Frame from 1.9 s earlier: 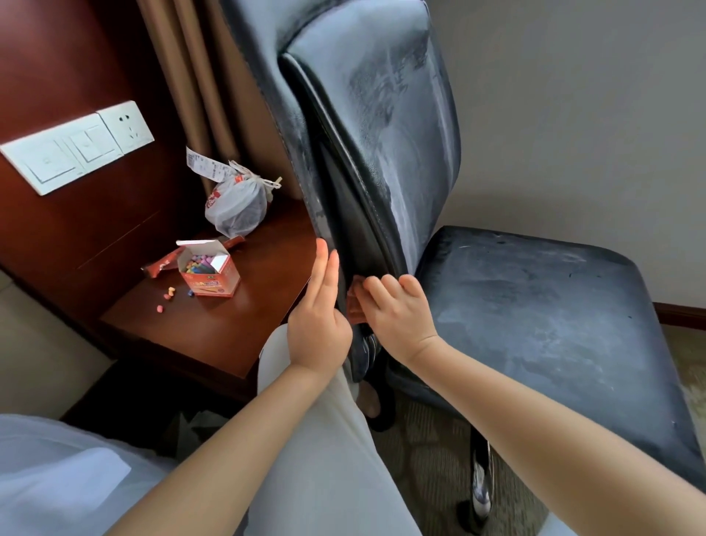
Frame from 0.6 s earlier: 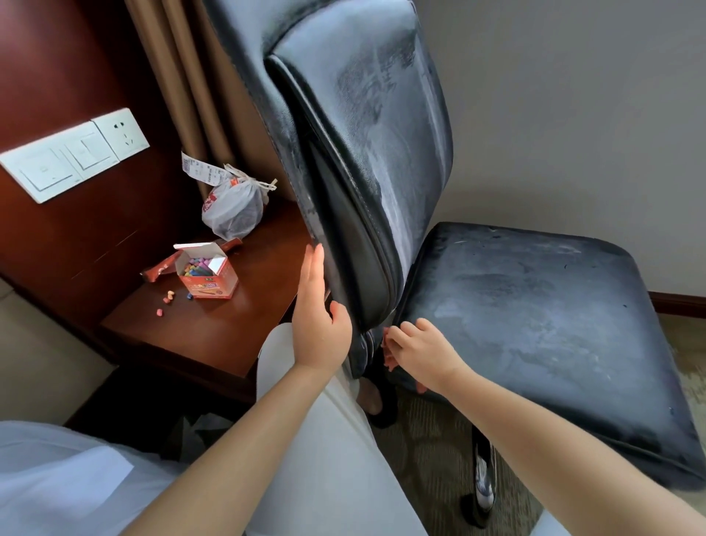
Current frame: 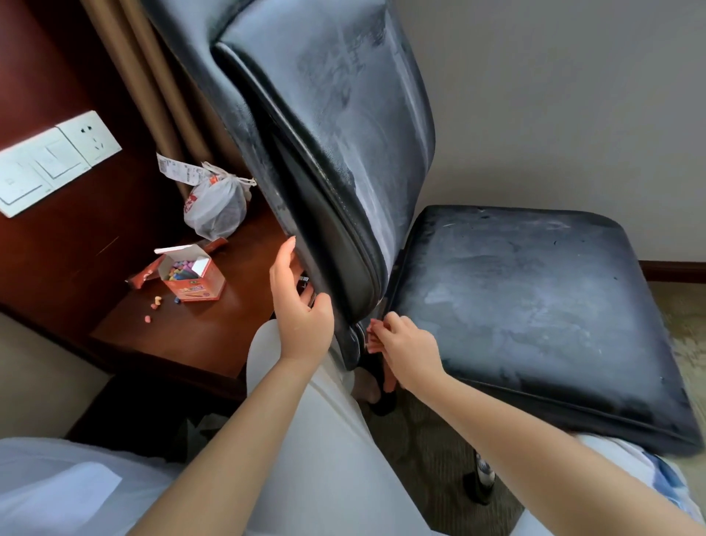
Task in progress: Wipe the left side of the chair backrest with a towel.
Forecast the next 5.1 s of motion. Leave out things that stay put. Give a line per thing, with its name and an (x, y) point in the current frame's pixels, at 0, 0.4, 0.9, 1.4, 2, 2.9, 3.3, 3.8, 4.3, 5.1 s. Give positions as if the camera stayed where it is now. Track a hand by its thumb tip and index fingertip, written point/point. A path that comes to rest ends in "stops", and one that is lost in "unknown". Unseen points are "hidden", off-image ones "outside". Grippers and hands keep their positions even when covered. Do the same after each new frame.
folded orange towel: (379, 347) (392, 305) (388, 304) (385, 310) (382, 335) (384, 324) (384, 319) (372, 338) (386, 313) (383, 307)
left hand: (322, 296)/(298, 238) (338, 294)/(299, 239) (336, 291)/(312, 242) (345, 283)/(329, 245) (383, 262)/(332, 239) (377, 261)/(337, 229) (376, 262)/(337, 229) (375, 261)/(337, 229) (351, 262)/(334, 231) (333, 274)/(332, 235)
right hand: (384, 359)/(380, 337) (395, 289)/(390, 272) (385, 293)/(383, 274) (383, 298)/(382, 280) (381, 319)/(377, 303) (381, 316)/(381, 298) (378, 320)/(377, 300) (366, 324)/(359, 315) (381, 305)/(381, 288) (377, 305)/(376, 296)

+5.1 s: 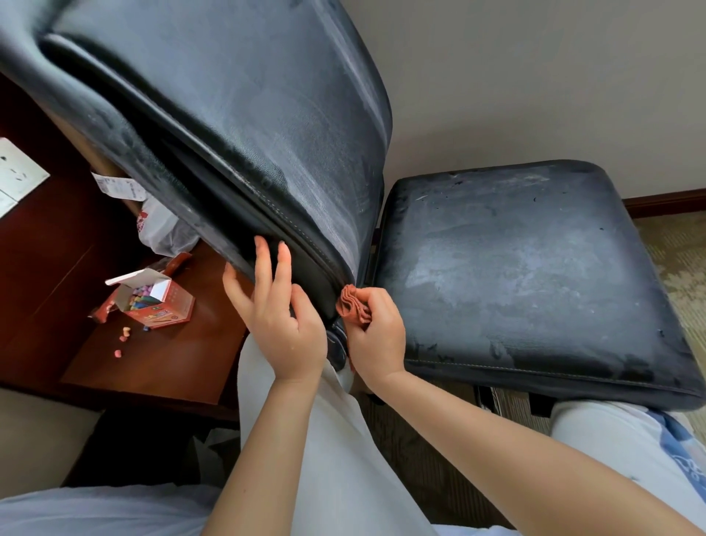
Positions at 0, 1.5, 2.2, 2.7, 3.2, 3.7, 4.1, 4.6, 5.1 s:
folded orange towel: (353, 307) (348, 333) (348, 341) (344, 349) (340, 343) (331, 341) (339, 346) (333, 334) (342, 349)
left hand: (287, 285)/(276, 242) (288, 304)/(299, 270) (296, 327)/(306, 280) (311, 341)/(306, 273) (309, 341)/(304, 271) (324, 336)/(304, 271) (338, 333)/(301, 271) (345, 327)/(263, 277) (337, 310)/(258, 278)
right hand: (346, 306)/(344, 297) (349, 331)/(345, 310) (347, 339)/(343, 320) (340, 344)/(337, 328) (340, 346)/(333, 328) (335, 352)/(326, 329) (342, 358)/(331, 335) stops

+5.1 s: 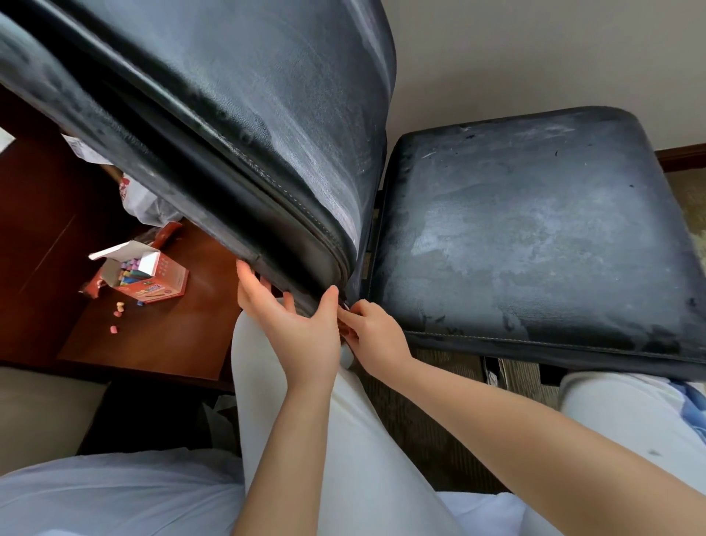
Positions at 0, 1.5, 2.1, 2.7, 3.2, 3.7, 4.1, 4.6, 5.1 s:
folded orange towel: (344, 323) hidden (350, 328) (349, 319) (348, 312) (349, 314) (353, 315) (356, 316) (358, 329)
left hand: (338, 286)/(248, 252) (344, 243)/(241, 252) (343, 247)/(247, 252) stops
right hand: (346, 331)/(335, 307) (347, 335)/(342, 317) (349, 329)/(342, 309) (353, 336)/(347, 327) (347, 317)/(344, 293) (344, 313)/(342, 296) (352, 316)/(348, 299) (359, 318)/(354, 318) (353, 310)/(355, 309)

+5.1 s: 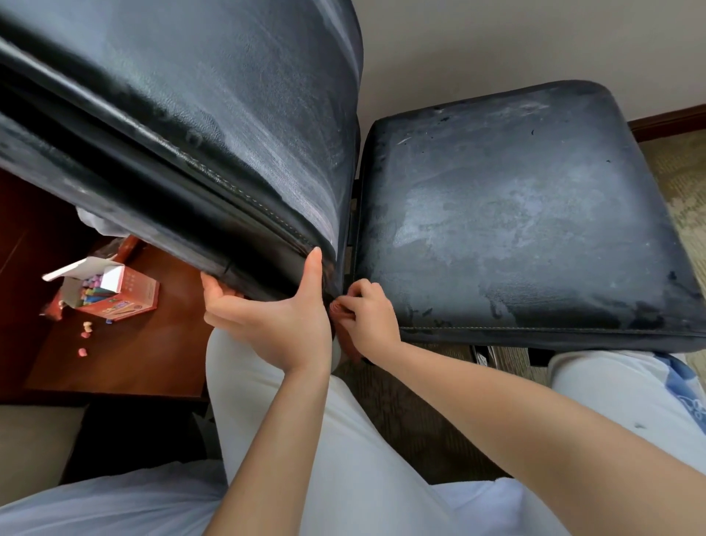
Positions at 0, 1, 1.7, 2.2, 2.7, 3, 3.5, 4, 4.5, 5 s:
folded orange towel: (344, 329) (382, 299) (341, 318) (341, 327) (341, 318) (339, 316) (338, 314) (334, 309) (330, 303) (315, 271)
left hand: (320, 253)/(216, 266) (316, 251)/(210, 265) (318, 251)/(212, 263) (319, 252)/(218, 266) (323, 250)/(220, 264) (321, 252)/(219, 262) (321, 251)/(215, 264) (322, 252)/(219, 263) (310, 250)/(214, 258) (224, 263)/(196, 257)
right hand: (337, 310)/(339, 309) (404, 280)/(409, 276) (345, 324)/(343, 303) (346, 335)/(337, 324) (341, 325)/(336, 314) (349, 341)/(339, 332) (336, 324)/(339, 316) (342, 334)/(339, 328) (315, 301)/(319, 298) (304, 275)/(319, 238)

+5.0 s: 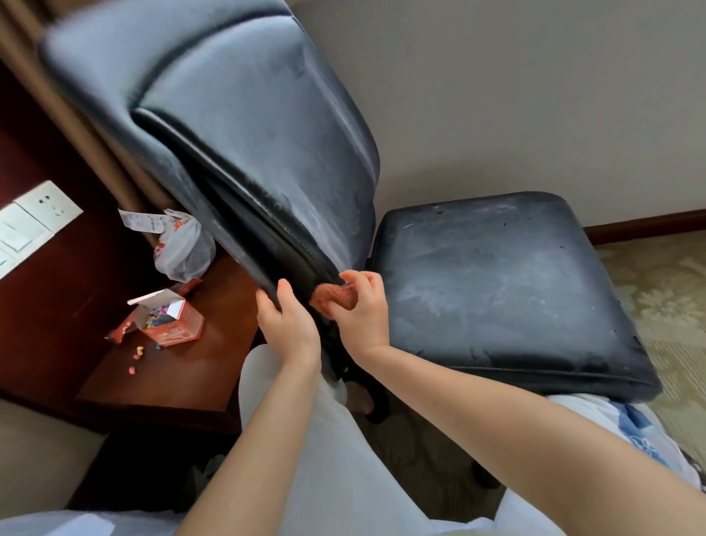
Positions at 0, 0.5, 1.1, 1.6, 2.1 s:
folded orange towel: (333, 297) (275, 231) (232, 234) (178, 165) (251, 233)
left hand: (277, 282)/(257, 281) (219, 239)/(217, 230) (169, 229)/(194, 213) (144, 187)/(174, 182) (221, 257)/(217, 238)
right hand: (326, 299)/(338, 275) (260, 235)/(278, 209) (230, 237)/(228, 230) (168, 152)/(176, 151) (248, 228)/(252, 224)

